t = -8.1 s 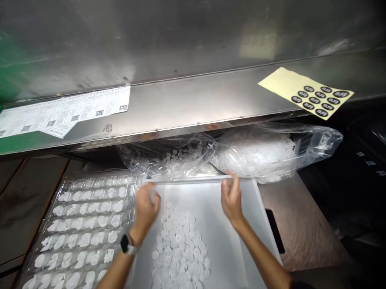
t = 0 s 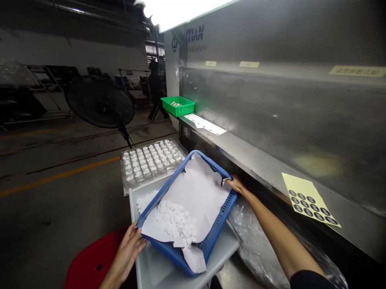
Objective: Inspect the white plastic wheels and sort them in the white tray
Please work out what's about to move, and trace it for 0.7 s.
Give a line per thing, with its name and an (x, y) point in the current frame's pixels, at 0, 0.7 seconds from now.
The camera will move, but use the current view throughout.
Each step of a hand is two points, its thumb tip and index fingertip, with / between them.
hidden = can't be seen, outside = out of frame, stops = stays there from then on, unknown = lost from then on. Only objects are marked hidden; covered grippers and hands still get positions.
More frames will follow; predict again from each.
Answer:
blue paper-lined basket: (187, 210) (191, 203)
batch of white plastic wheels: (175, 222) (190, 220)
left hand: (140, 228)/(140, 220) (150, 248)/(145, 239)

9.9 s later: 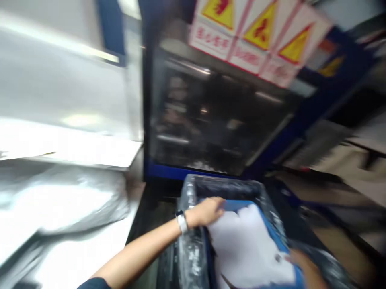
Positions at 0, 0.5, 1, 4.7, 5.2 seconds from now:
left hand: (229, 215)/(229, 206) outside outside unknown

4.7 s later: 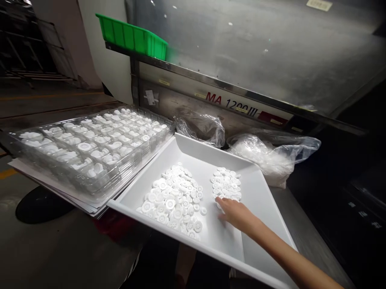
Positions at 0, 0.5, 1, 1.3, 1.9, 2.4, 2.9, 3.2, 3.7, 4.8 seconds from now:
white plastic wheel: hidden hidden hidden (215, 238) (216, 220) (209, 204) (210, 204) (209, 200) (207, 199) (217, 202)

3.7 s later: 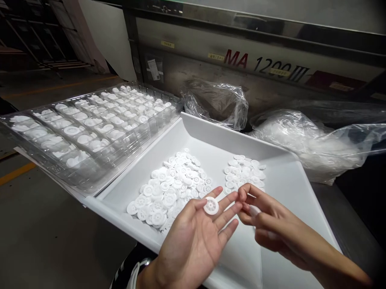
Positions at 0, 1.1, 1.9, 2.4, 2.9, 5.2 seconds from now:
white plastic wheel: (211, 206) (225, 219) (221, 215) (217, 210) (213, 210) (208, 209)
white plastic wheel: hidden (235, 204) (235, 201) (228, 198) (222, 199) (216, 197)
white plastic wheel: hidden hidden (272, 217) (251, 214) (236, 212) (229, 210)
left hand: (209, 197)/(219, 188) (230, 214)/(243, 195) (223, 207)/(236, 192) (221, 201)/(233, 184) (218, 203)/(226, 183) (207, 200)/(218, 191)
right hand: (243, 211)/(244, 205) (233, 203)/(214, 178) (280, 174)/(255, 184) (239, 194)/(231, 181) (234, 223)/(229, 182) unknown

